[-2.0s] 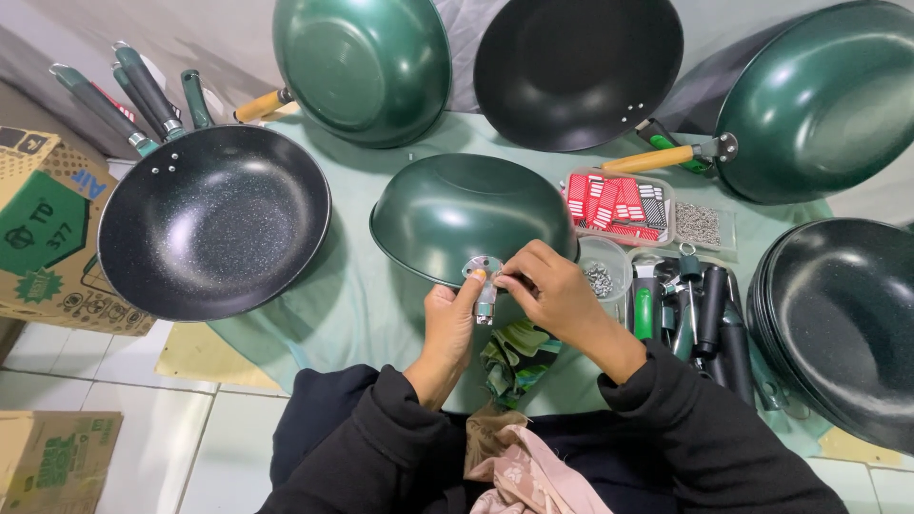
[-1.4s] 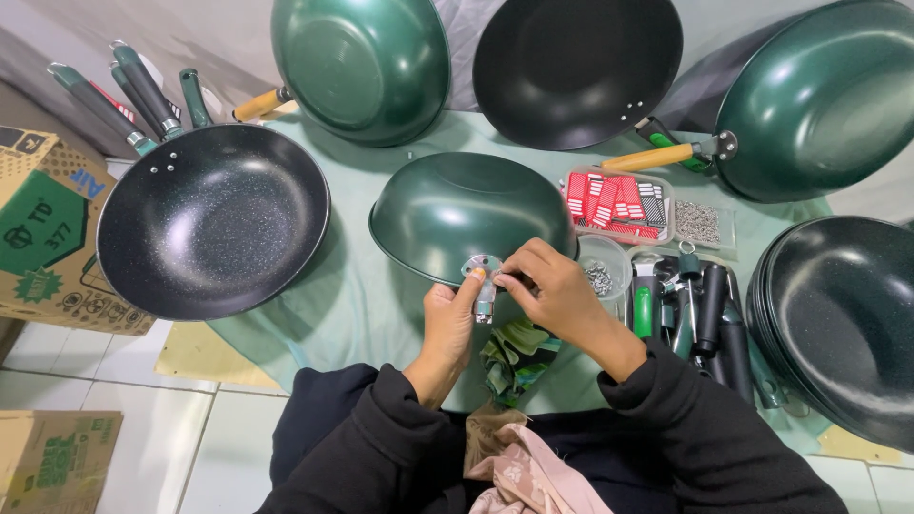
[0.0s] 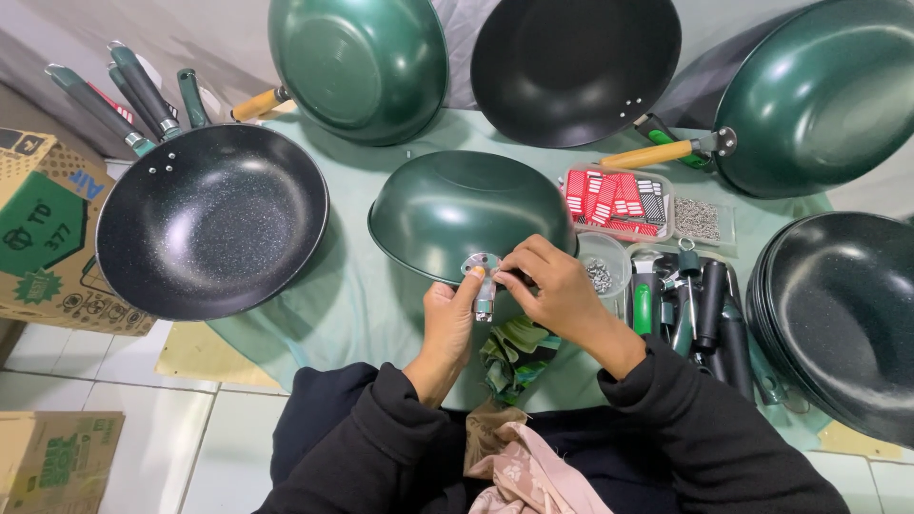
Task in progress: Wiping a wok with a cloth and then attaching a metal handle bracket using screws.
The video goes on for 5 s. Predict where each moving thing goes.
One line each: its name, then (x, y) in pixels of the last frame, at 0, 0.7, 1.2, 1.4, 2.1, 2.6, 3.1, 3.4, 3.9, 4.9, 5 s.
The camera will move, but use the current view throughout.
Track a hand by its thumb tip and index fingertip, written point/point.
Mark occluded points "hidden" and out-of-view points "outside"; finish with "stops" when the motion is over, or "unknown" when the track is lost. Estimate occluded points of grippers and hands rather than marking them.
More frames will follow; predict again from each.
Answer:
right hand: (499, 269)/(499, 269) (498, 265)/(500, 270) (496, 269)/(508, 270) (497, 272)/(509, 270) (503, 270)/(517, 273) (618, 202)/(624, 202) (606, 259)/(604, 260) (593, 258)/(591, 259) (602, 251)/(597, 251) (591, 257)/(588, 258) (586, 259)/(585, 258)

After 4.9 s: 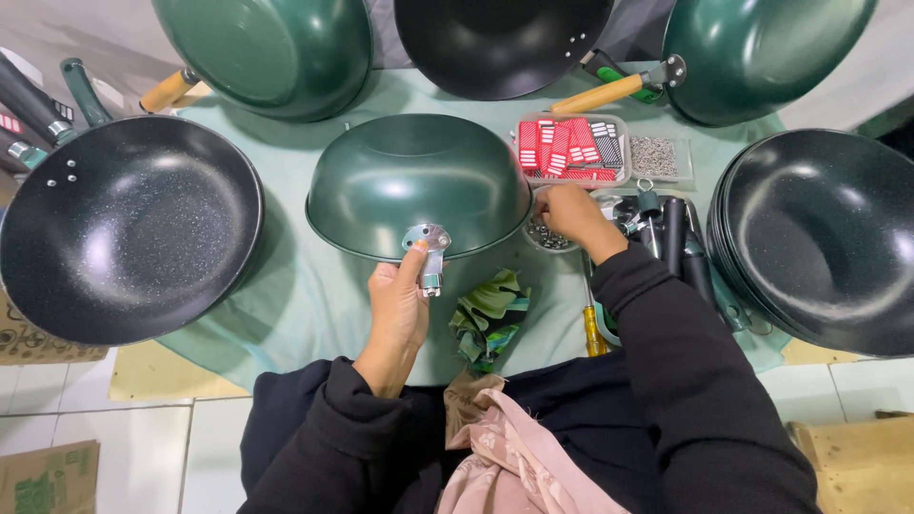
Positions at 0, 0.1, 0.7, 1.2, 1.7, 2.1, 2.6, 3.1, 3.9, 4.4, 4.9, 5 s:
left hand: (421, 248)/(417, 243) (421, 249)/(417, 243) (424, 249)/(421, 246) (422, 246)/(419, 243) (422, 246)/(418, 239) (423, 247)/(418, 240) (426, 239)/(420, 232) (426, 246)/(420, 237) (425, 227)/(423, 222) (421, 227)/(423, 235) stops
right hand: (542, 216)/(540, 216) (538, 218)/(537, 217) (528, 225)/(537, 221) (550, 208)/(557, 204) (454, 323)/(467, 317) (440, 254)/(434, 261) (444, 261)/(433, 256) (457, 256)/(451, 237) (431, 263)/(426, 256) (430, 286)/(440, 278) (572, 213)/(570, 210) (570, 213)/(563, 212)

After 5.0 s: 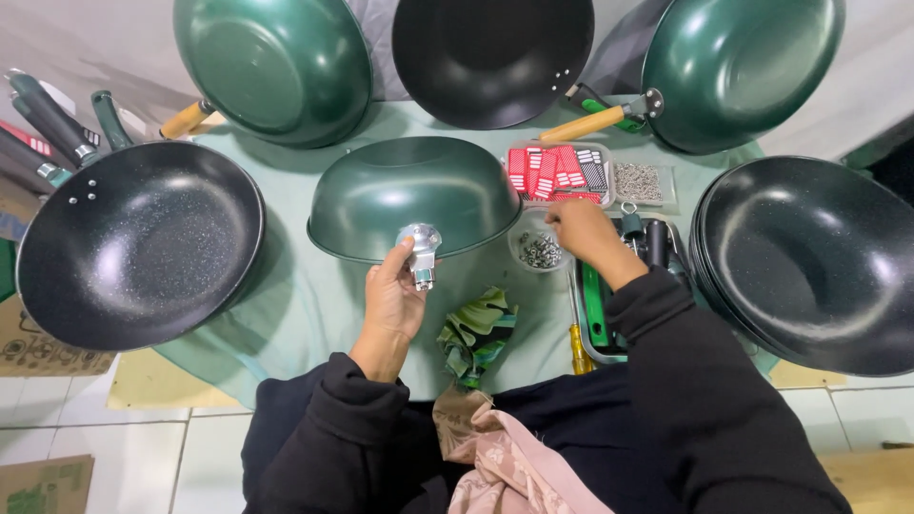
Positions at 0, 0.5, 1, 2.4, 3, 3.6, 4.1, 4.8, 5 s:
metal handle bracket: (421, 251) (424, 253) (426, 255) (427, 258) (425, 259) (426, 262) stops
left hand: (411, 238)/(416, 243) (410, 242)/(417, 248) (413, 239)/(415, 251) (418, 235)/(406, 262) (418, 232)/(400, 261) (416, 238)/(403, 265) stops
right hand: (556, 227)/(551, 226) (540, 230)/(542, 234) (536, 232)/(539, 237) (536, 234)/(539, 235) (531, 185)/(522, 187) (442, 222)/(430, 215) (423, 243)/(416, 240) stops

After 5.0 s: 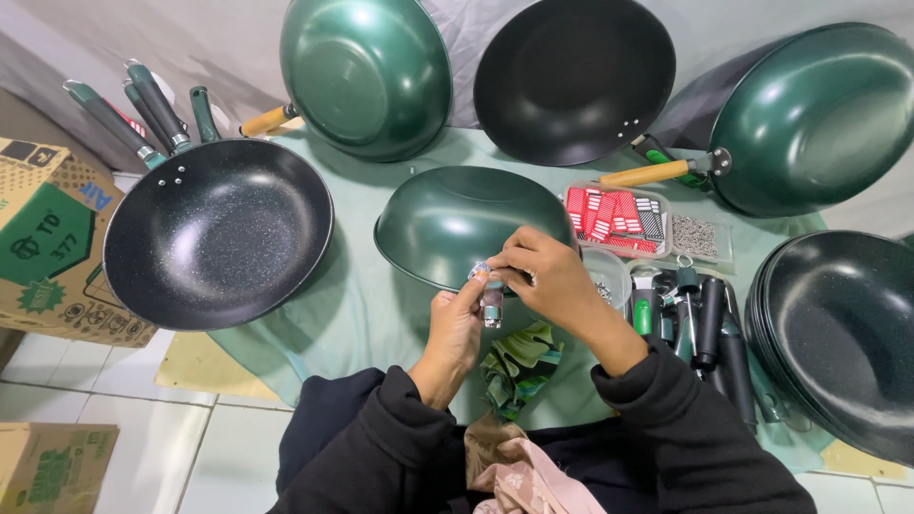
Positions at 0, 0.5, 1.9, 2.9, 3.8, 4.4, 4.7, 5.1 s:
left hand: (484, 266)/(470, 291) (485, 263)/(469, 288) (487, 264)/(472, 291) (490, 267)/(471, 289) (472, 269)/(466, 288) stops

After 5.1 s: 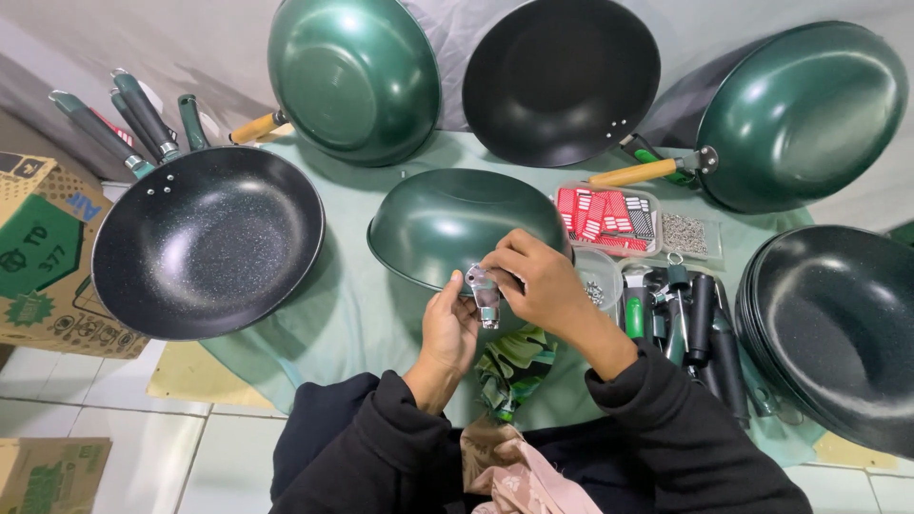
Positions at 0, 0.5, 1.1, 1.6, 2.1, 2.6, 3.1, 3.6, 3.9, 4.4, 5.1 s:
green wok without a handle: (467, 230) (470, 229) (479, 231) (491, 224) (490, 221) (488, 223) (486, 222) (490, 221) (488, 223) (485, 225) (465, 229)
left hand: (454, 270)/(471, 283) (455, 271)/(473, 283) (463, 269)/(468, 296) (471, 264)/(465, 297) (470, 262)/(461, 296) (468, 261)/(459, 294) (468, 259)/(460, 294) (468, 262)/(460, 296) (463, 263)/(474, 280) stops
right hand: (489, 269)/(484, 272) (486, 267)/(489, 269) (531, 244)/(537, 244) (597, 262)/(598, 260) (571, 283)/(576, 279) (585, 278)/(582, 276) (588, 275)/(583, 274) (585, 281)/(585, 275) (575, 279)/(584, 279) (571, 276)/(577, 275) (541, 340)/(536, 336)

